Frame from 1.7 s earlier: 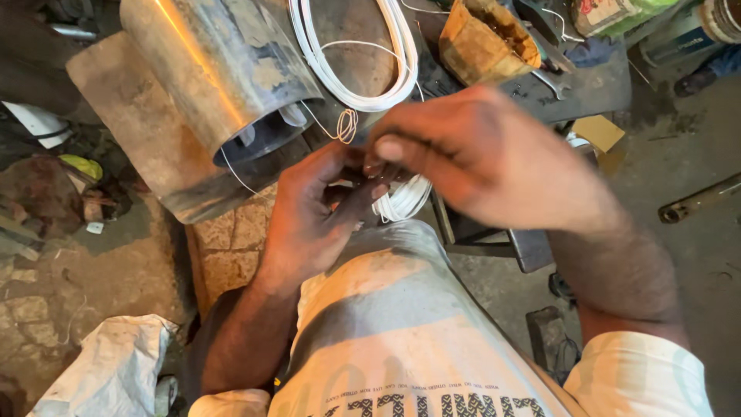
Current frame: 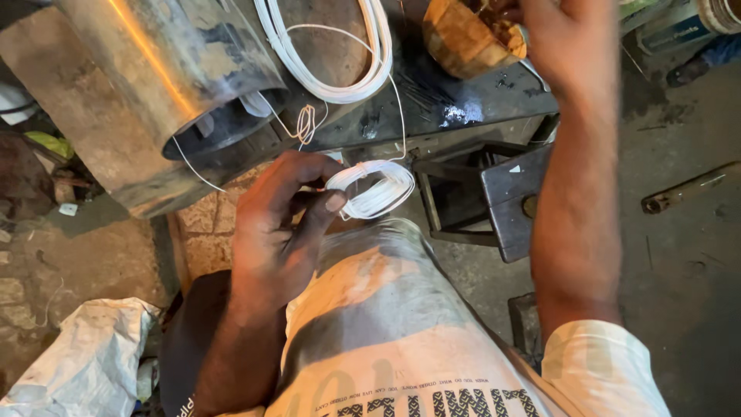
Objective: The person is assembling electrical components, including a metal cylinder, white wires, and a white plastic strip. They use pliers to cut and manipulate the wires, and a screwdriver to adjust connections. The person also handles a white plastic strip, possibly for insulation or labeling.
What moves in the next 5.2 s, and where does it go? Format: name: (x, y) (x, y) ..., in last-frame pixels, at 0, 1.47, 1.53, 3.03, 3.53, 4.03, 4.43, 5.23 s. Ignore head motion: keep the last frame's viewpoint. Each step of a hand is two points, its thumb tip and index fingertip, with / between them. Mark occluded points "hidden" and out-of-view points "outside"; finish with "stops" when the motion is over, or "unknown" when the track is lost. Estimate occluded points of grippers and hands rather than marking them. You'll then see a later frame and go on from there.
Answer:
small coil of white wire: (370, 189) (354, 185) (354, 185) (354, 200) (331, 204) (331, 210) (314, 209) (301, 213)
large shiny metal cylinder: (174, 64) (174, 64) (174, 64) (174, 64) (174, 64) (174, 64) (174, 64) (203, 72)
left hand: (343, 192)/(340, 176) (318, 193)/(312, 185) (321, 193)/(315, 183) (334, 195)/(328, 180) (308, 202)/(303, 186) (309, 212)/(300, 195) (303, 207)/(285, 197) (308, 217)/(294, 204)

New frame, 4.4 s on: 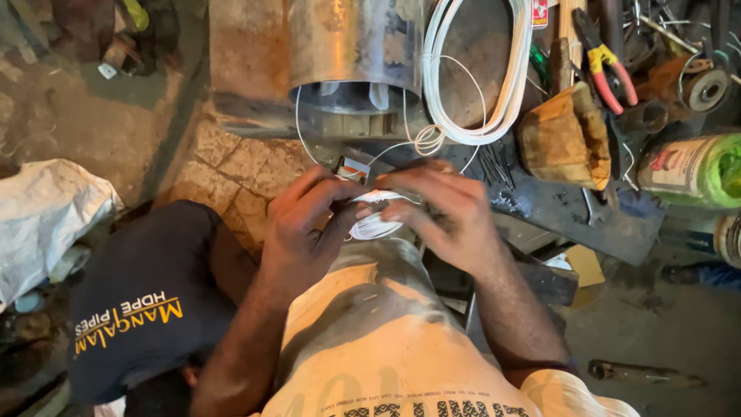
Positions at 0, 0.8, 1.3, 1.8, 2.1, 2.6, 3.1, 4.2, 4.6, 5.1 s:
small coil of white wire: (375, 215) (361, 212) (362, 215) (359, 202) (346, 207) (347, 206) (350, 208) (406, 223) (390, 236) (382, 235)
large shiny metal cylinder: (355, 49) (356, 51) (357, 33) (351, 49) stops
left hand: (365, 208)/(359, 191) (364, 218)/(360, 201) (366, 218)/(362, 201) (356, 198)/(355, 183) (344, 204)/(344, 187) (345, 206)/(345, 190) (342, 195)/(342, 180) (399, 208)/(396, 197) (391, 190)/(384, 183) (396, 206)/(386, 195)
right hand: (396, 203)/(396, 181) (364, 110)/(302, 61) (351, 81)/(316, 63) (464, 144)/(475, 123) (397, 175)/(384, 133) (402, 136)/(387, 92) (401, 198)/(408, 164) (412, 213)/(413, 210) (400, 214)/(419, 191) (405, 221)/(386, 223)

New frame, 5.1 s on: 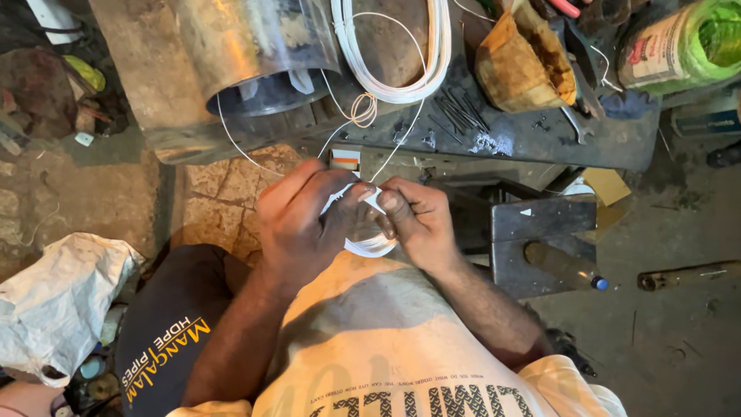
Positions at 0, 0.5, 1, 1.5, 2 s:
left hand: (363, 188)/(349, 180) (349, 189)/(341, 179) (382, 197)/(368, 174) (354, 209)/(346, 188) (359, 215)/(356, 201)
right hand: (386, 198)/(369, 206) (381, 219)/(375, 209) (412, 207)/(432, 160) (386, 203)/(378, 174) (396, 199)/(380, 177)

